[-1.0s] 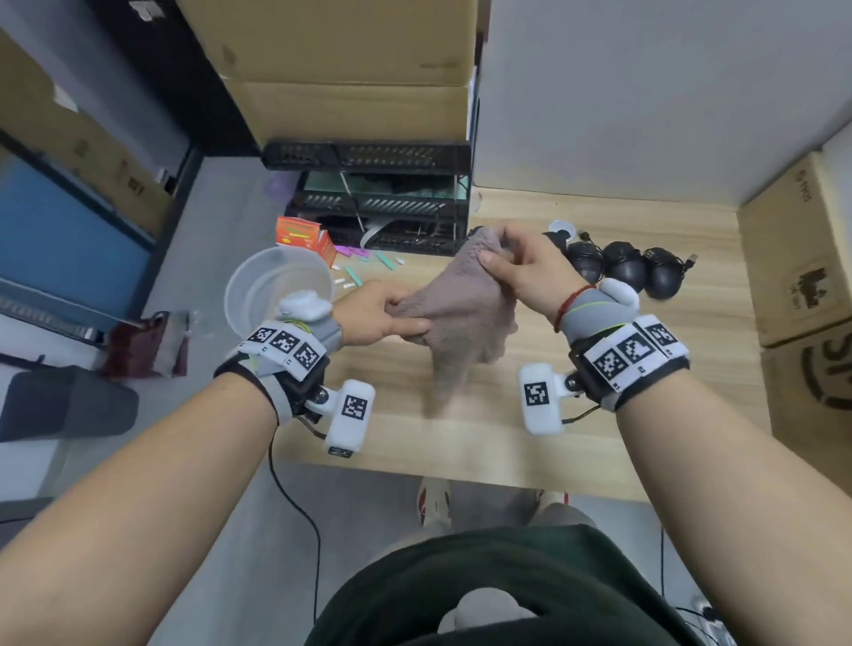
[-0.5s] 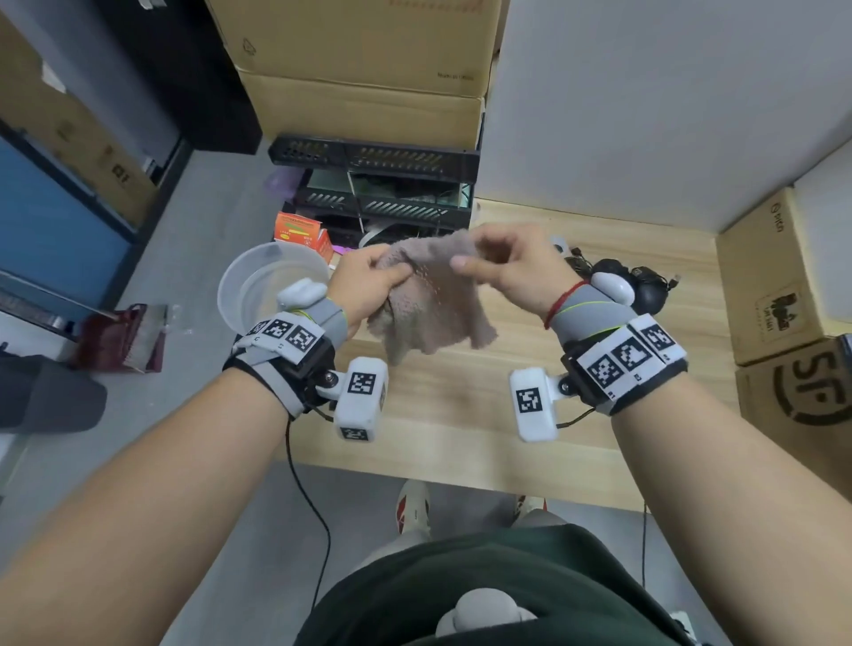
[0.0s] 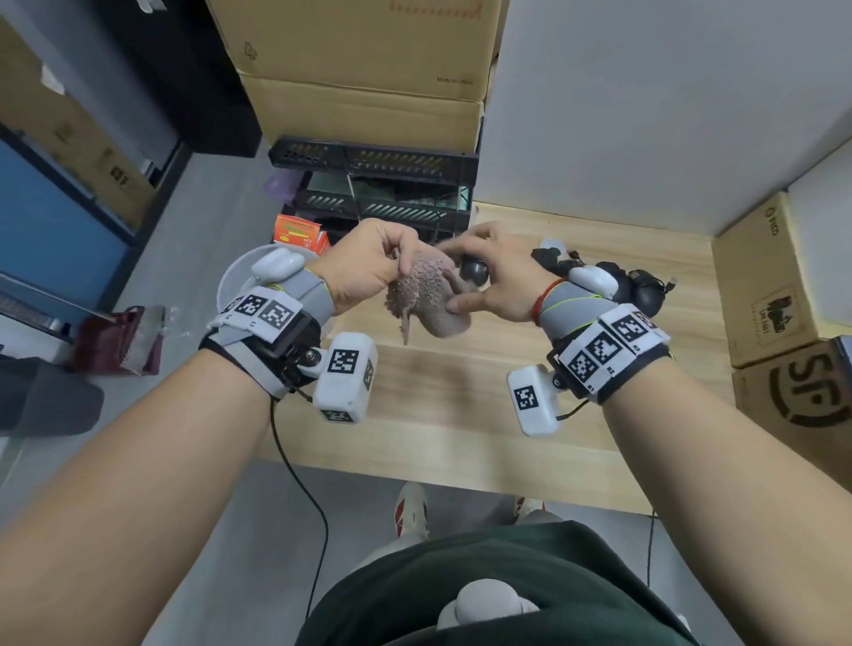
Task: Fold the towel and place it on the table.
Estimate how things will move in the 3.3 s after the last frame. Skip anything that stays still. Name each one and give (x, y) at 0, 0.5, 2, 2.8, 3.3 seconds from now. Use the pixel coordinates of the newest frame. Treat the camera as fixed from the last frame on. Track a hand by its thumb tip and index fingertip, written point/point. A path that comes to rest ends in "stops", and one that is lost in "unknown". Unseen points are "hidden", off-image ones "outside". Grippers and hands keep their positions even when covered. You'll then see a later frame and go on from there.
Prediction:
small mauve-gray towel: (429, 290) (437, 291) (426, 297) (370, 348) (367, 338)
left hand: (417, 276)/(410, 279) (359, 281)/(367, 276) (413, 274)/(423, 284) (359, 356)/(342, 346) (367, 375)/(360, 351)
right hand: (446, 312)/(437, 262) (460, 287)/(472, 278) (427, 265)/(430, 258) (394, 331)/(408, 322) (375, 362)/(374, 351)

